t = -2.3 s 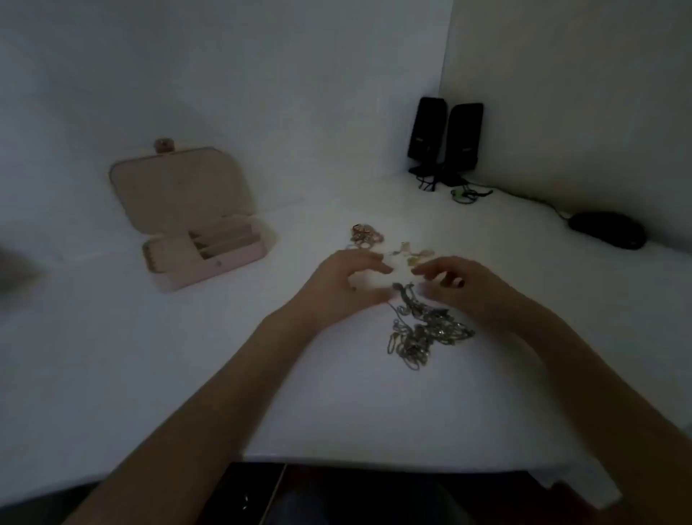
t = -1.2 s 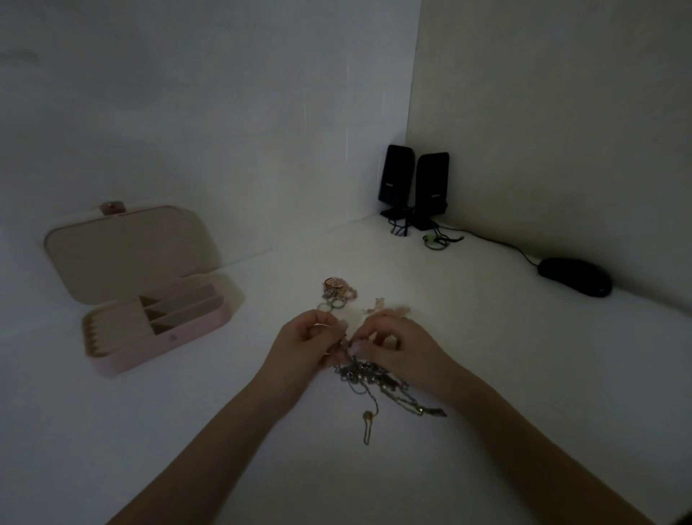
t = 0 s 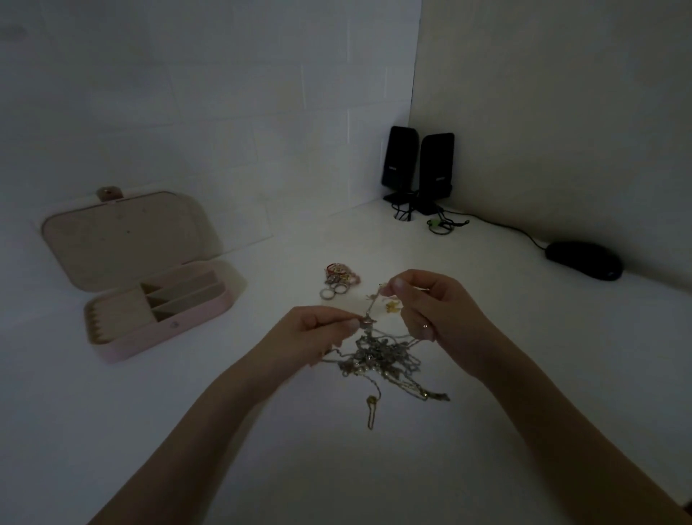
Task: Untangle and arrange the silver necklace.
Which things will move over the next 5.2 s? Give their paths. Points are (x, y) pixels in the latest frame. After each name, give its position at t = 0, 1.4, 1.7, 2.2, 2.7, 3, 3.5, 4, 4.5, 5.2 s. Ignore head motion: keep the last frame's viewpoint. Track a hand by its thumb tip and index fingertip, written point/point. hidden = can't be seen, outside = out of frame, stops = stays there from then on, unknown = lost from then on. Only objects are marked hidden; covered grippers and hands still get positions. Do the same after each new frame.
left hand: (356, 320)/(369, 321) (347, 308)/(353, 302) (348, 306)/(351, 305) (346, 301)/(345, 301) (355, 311)/(353, 316) (345, 306)/(349, 320) (330, 286)/(338, 306) (333, 291)/(334, 311) (354, 311)/(374, 316) (370, 332)/(363, 310)
right hand: (397, 281)/(382, 296) (366, 319)/(360, 322) (358, 322)/(353, 315) (354, 337)/(346, 334) (371, 318)/(369, 313) (377, 305)/(367, 299) (376, 296)/(368, 307) (372, 308)/(375, 318) (366, 314)/(364, 319) (364, 316)/(362, 326)

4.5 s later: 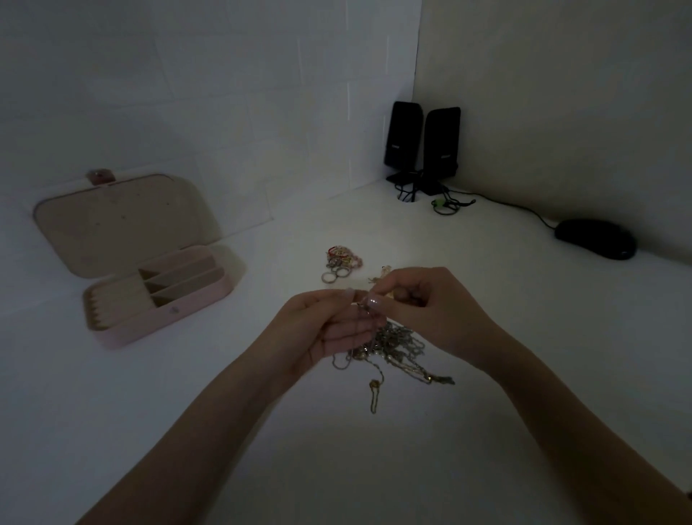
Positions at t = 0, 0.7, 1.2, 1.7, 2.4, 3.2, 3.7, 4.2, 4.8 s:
tangled bunch of silver necklaces: (394, 342) (391, 343) (388, 335) (386, 336) (365, 345) (360, 346) (352, 348) (338, 348) (338, 348)
silver pendant necklace: hidden hidden (403, 265) (386, 249) (410, 269) (410, 287) (423, 299) (412, 296) (383, 292)
left hand: (356, 294)/(377, 299) (373, 316)/(365, 293) (345, 312)/(350, 315) (296, 256)/(310, 272) (333, 271)/(333, 337) (309, 276)/(302, 299) (324, 298)/(302, 322) (302, 290)/(290, 299) (256, 250)/(255, 261)
right hand: (368, 297)/(366, 303) (366, 300)/(364, 310) (448, 226)/(440, 237) (459, 222)/(456, 233) (495, 218)/(486, 232) (497, 236)/(489, 243) (513, 230)/(505, 239) (506, 238)/(500, 247) (470, 281)/(481, 293)

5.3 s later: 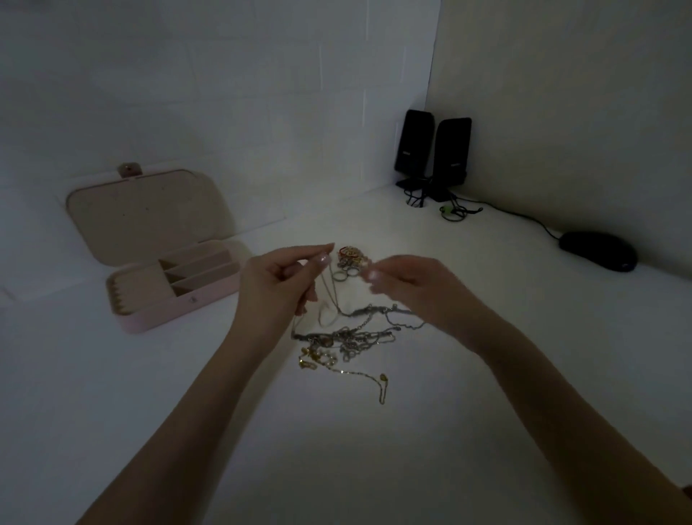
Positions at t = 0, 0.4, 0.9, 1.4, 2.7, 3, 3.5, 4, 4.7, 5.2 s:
silver pendant necklace: (373, 311) (395, 322) (376, 262) (411, 286) (436, 239) (458, 254) (410, 313) (402, 315) (390, 342) (389, 342)
left hand: (322, 254)/(331, 243) (342, 275)/(326, 261) (356, 289)/(360, 301) (332, 266)/(347, 281) (284, 247)/(303, 283) (274, 241)/(325, 264) (316, 241)/(344, 278) (320, 305)/(352, 274) (360, 285)/(359, 294) (353, 281)/(358, 297)
right hand: (369, 272)/(361, 279) (338, 269)/(334, 283) (383, 175)/(365, 175) (455, 208)/(438, 216) (532, 214)/(520, 225) (529, 222)/(513, 229) (426, 275)/(414, 271) (380, 275)/(385, 279) (360, 299)/(360, 307) (372, 292)/(376, 301)

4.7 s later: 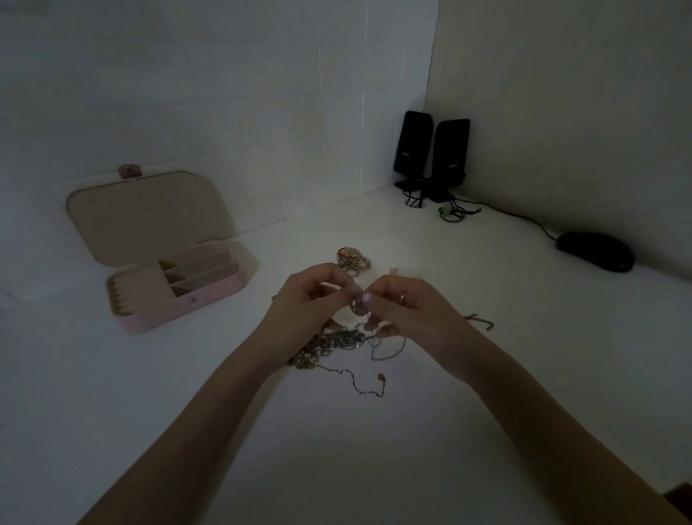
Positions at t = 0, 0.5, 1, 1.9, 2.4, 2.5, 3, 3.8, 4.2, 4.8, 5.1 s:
silver pendant necklace: (387, 342) (386, 342) (385, 345) (386, 340) (396, 333) (396, 334) (404, 333) (418, 371) (396, 349) (405, 304) (422, 323)
left hand: (358, 286)/(357, 294) (351, 281)/(356, 298) (365, 313)/(333, 299) (341, 304)/(340, 292) (339, 308)/(359, 297) (356, 297)/(366, 296) (319, 254)/(330, 279) (374, 305)/(387, 321) (332, 260)/(351, 290) (353, 311)/(366, 319) (417, 277)/(428, 283)
right hand: (358, 299)/(358, 308) (370, 292)/(374, 301) (365, 297)/(365, 309) (381, 282)/(390, 284) (387, 272)/(394, 279) (385, 272)/(393, 281) (376, 293)/(380, 303) (417, 265)/(406, 264) (424, 340)/(423, 327) (417, 278)/(418, 279) (408, 250)/(410, 239)

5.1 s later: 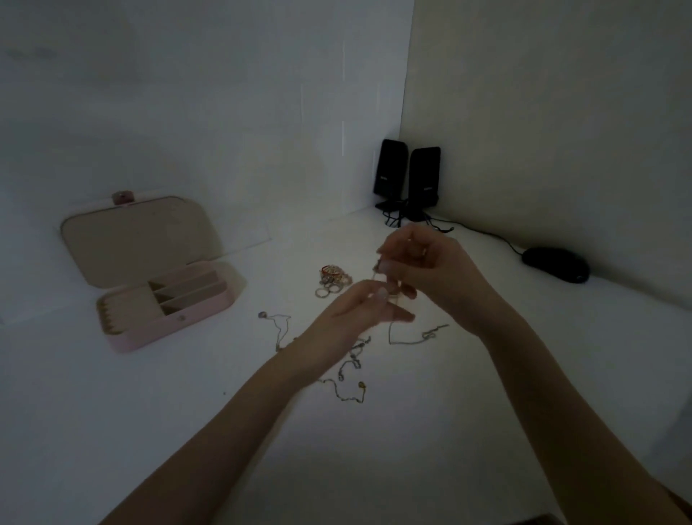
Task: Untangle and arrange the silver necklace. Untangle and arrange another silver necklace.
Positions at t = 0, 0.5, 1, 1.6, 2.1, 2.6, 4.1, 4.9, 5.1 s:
tangled bunch of silver necklaces: (351, 355) (351, 355) (351, 355) (351, 355) (351, 355) (293, 359) (303, 350) (320, 350) (325, 351)
silver pendant necklace: (393, 330) (454, 292) (464, 304) (466, 298) stops
thin gold-toned necklace: (338, 391) (338, 391) (338, 391) (338, 391) (338, 391) (338, 391) (325, 332) (324, 303) (323, 311)
left hand: (389, 290)/(401, 296) (407, 314)/(425, 337) (421, 317)/(419, 311) (464, 361)/(446, 310) (417, 346)/(397, 297) (290, 353)/(292, 350) (275, 335)/(293, 314) (305, 325)/(296, 341) (307, 319)/(290, 337)
right hand: (381, 266)/(382, 256) (497, 255)/(498, 252) (500, 272)/(500, 275) (491, 279)/(501, 265) (467, 286)/(456, 293) (302, 358)/(299, 354) (339, 268)/(330, 291) (353, 264)/(349, 259) (339, 270)/(332, 264)

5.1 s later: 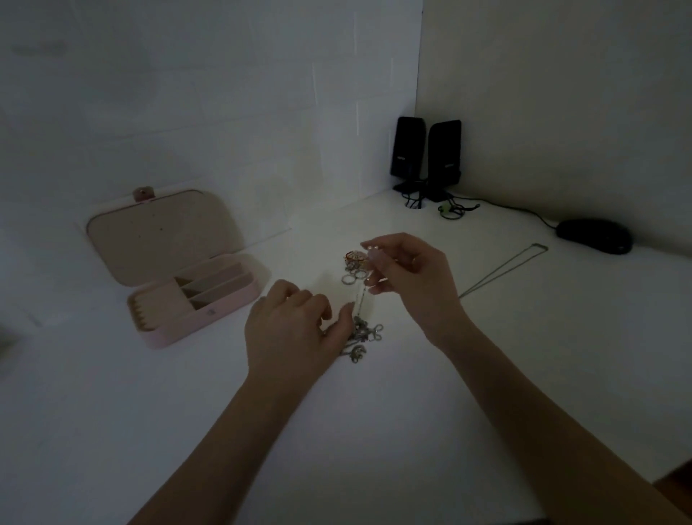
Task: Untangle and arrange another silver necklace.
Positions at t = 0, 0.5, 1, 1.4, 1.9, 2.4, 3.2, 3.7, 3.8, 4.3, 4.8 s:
tangled bunch of silver necklaces: (362, 337) (346, 337) (346, 337) (346, 337) (346, 337) (346, 337) (346, 337) (335, 330) (338, 320) (346, 328) (345, 332)
thin gold-toned necklace: (362, 294) (379, 268) (400, 273) (497, 277) (525, 285) (533, 279) (522, 281) stops
left hand: (342, 305)/(324, 325) (329, 293)/(345, 303) (338, 299)/(339, 302) (435, 303)/(435, 311) (478, 331)/(483, 328) (555, 332)/(517, 287) (485, 313)/(470, 271) (320, 330)/(326, 331) (318, 319)/(316, 321) (336, 295)/(337, 295) (337, 319)/(338, 285)
right hand: (371, 253)/(364, 246) (424, 235)/(412, 233) (469, 235)/(453, 229) (551, 229)/(550, 227) (554, 254)/(555, 255) (570, 238)/(561, 265) (541, 252)/(531, 257) (327, 334)/(329, 326) (331, 323)/(327, 325) (345, 294)/(335, 294) (334, 307)/(326, 293)

